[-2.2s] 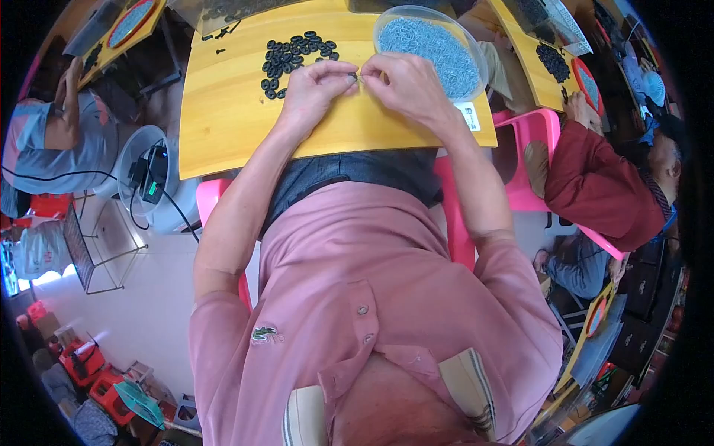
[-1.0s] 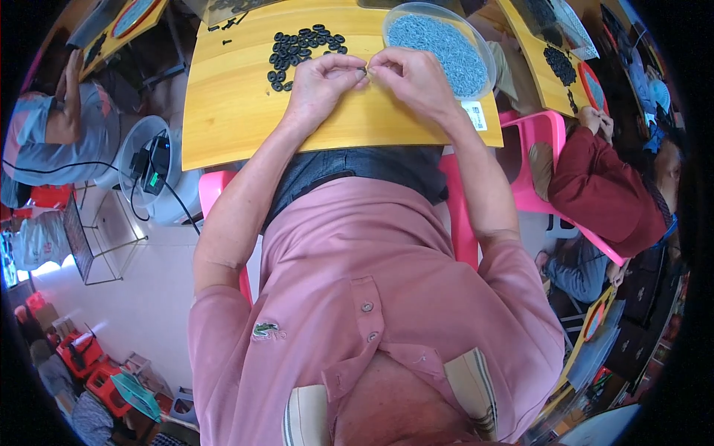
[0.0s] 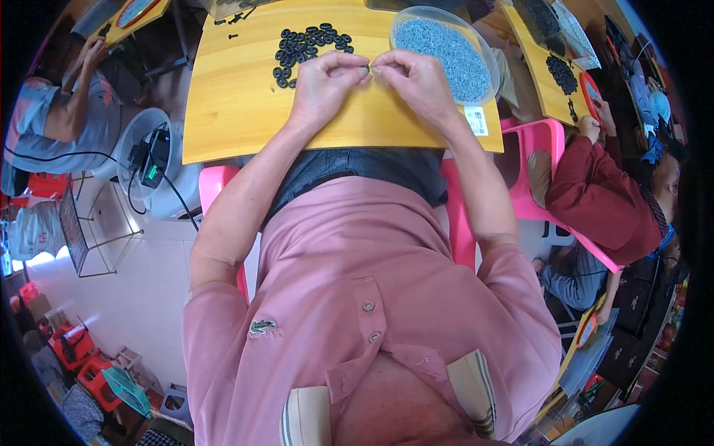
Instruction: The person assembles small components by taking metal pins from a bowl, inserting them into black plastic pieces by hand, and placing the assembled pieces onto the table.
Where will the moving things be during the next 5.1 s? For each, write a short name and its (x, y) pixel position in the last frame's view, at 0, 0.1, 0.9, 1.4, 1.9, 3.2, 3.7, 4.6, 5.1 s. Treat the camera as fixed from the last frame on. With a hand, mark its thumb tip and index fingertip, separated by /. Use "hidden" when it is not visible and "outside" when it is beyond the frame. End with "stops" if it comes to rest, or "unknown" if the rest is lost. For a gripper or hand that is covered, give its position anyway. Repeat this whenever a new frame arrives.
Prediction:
small black plunger with metal pin: (369, 68) (368, 69) (367, 66) (367, 67) (366, 65) (367, 66) (267, 27) (317, 41) (322, 43)
black oval plastic piece: hidden hidden hidden hidden hidden hidden (325, 71) (334, 74) (339, 56)
right hand: (382, 70)/(380, 65) (382, 68)/(380, 63) (383, 66)/(383, 59) (376, 65)/(376, 60) (383, 68)/(382, 57) (376, 67)/(377, 56) (354, 60)/(352, 59) (339, 77)/(340, 67) (344, 55)/(336, 54)

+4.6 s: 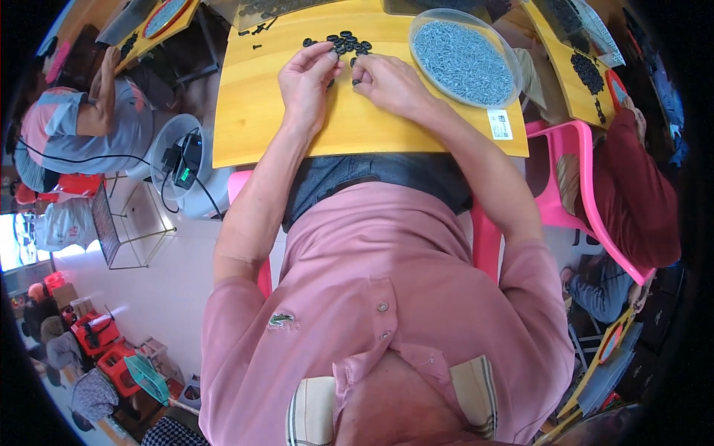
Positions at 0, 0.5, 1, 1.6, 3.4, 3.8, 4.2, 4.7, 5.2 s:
small black plunger with metal pin: (336, 50) (341, 52) (351, 55) (352, 55) (356, 61) (356, 62) (354, 64) (360, 60) hidden
black oval plastic piece: (356, 81) (358, 64) (361, 53) (362, 51) (358, 58) (358, 58) (356, 59) (363, 59) (366, 70)
left hand: (334, 55)/(332, 45) (337, 56)/(336, 46) (345, 61)/(346, 51) (347, 61)/(347, 51) (351, 63)/(351, 55) (351, 64)/(351, 54) (350, 64)/(349, 56) (363, 67)/(360, 50) (369, 80)/(365, 57)
right hand: (361, 85)/(362, 75) (364, 63)/(356, 62) (369, 55)/(361, 48) (371, 52)/(365, 47) (366, 58)/(361, 52) (365, 57)/(361, 52) (363, 59)/(360, 54) (372, 55)/(367, 50) (372, 66)/(369, 57)

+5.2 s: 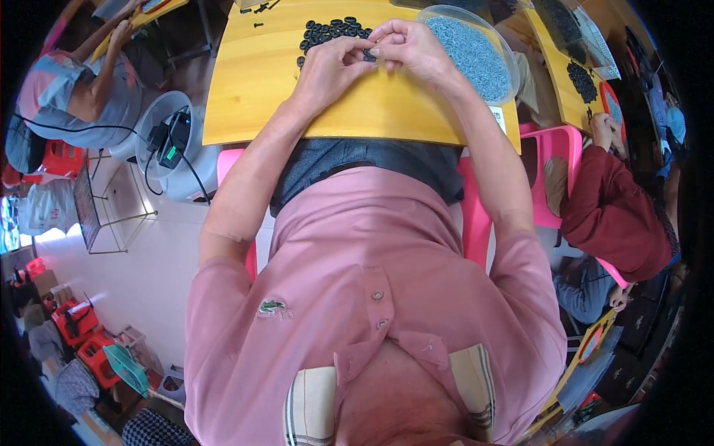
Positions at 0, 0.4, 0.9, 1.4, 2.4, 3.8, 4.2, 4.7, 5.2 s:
black oval plastic piece: (369, 55) (372, 63) (370, 46) (368, 42) stops
left hand: (371, 65)/(369, 43) (374, 72)/(370, 54) (368, 54)/(364, 45) (355, 42)/(364, 45) (360, 46)/(360, 45) stops

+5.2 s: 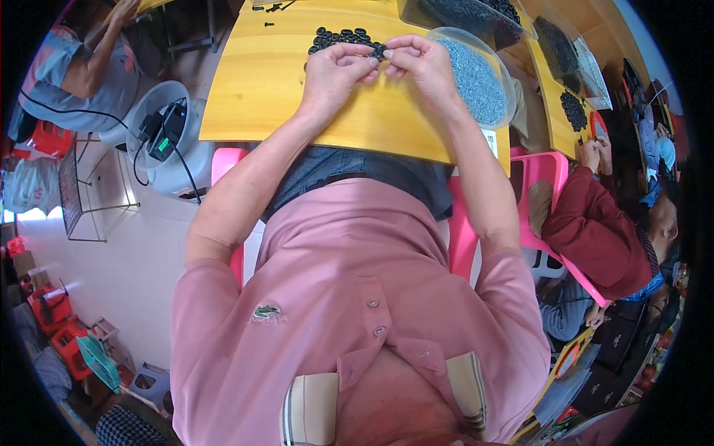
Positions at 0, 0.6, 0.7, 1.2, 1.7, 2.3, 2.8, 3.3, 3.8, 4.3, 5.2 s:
black oval plastic piece: (379, 51) (378, 52) (378, 53) (377, 56) (376, 68) (375, 72) (376, 62) stops
left hand: (372, 59)/(371, 52) (372, 60)/(371, 53) (372, 60)/(371, 53) (374, 63)/(371, 48) (374, 81)/(377, 58) (374, 84)/(378, 62) (373, 68)/(365, 59) (375, 71)/(368, 54) stops

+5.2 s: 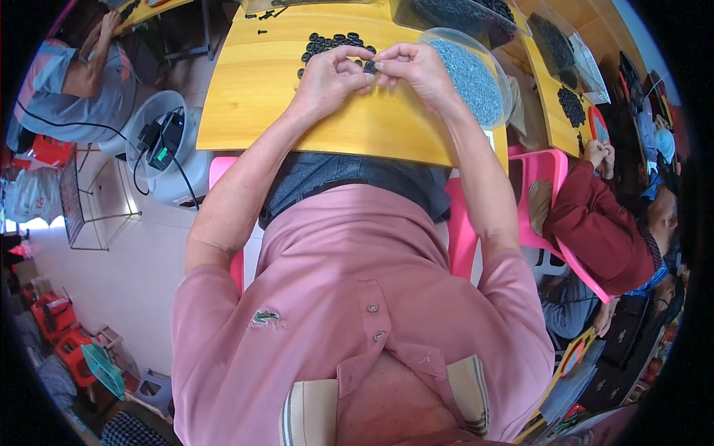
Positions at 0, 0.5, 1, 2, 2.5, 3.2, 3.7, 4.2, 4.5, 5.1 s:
left hand: (370, 77)/(370, 60) (368, 77)/(369, 57) (370, 70)/(365, 59) (364, 64)/(362, 61) (362, 65)/(359, 61) (370, 85)/(369, 66) (371, 90)/(369, 70) (371, 87)/(370, 66) (371, 85)/(371, 67) (361, 61)/(365, 60)

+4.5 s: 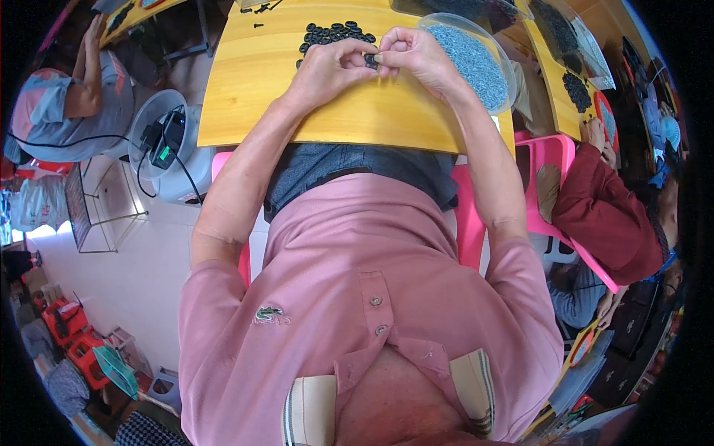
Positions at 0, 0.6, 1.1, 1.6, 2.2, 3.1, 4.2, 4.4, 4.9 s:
black oval plastic piece: (371, 60) (371, 48) (371, 47) (373, 44) (370, 43) (368, 45) (367, 49) (372, 51) (374, 57)
left hand: (371, 73)/(370, 55) (360, 49)/(363, 48) (358, 48)/(365, 47) (356, 47)/(364, 50) (354, 45)/(360, 41) (357, 50)/(358, 42) (359, 51)/(358, 44) (365, 54)/(363, 41) (372, 69)/(373, 48)
right hand: (380, 57)/(381, 54) (380, 49)/(373, 43) (381, 45)/(375, 40) (381, 44)/(376, 35) (381, 45)/(374, 36) (378, 46)/(371, 38) (375, 49)/(369, 43) (382, 51)/(373, 45) (382, 55)/(384, 49)

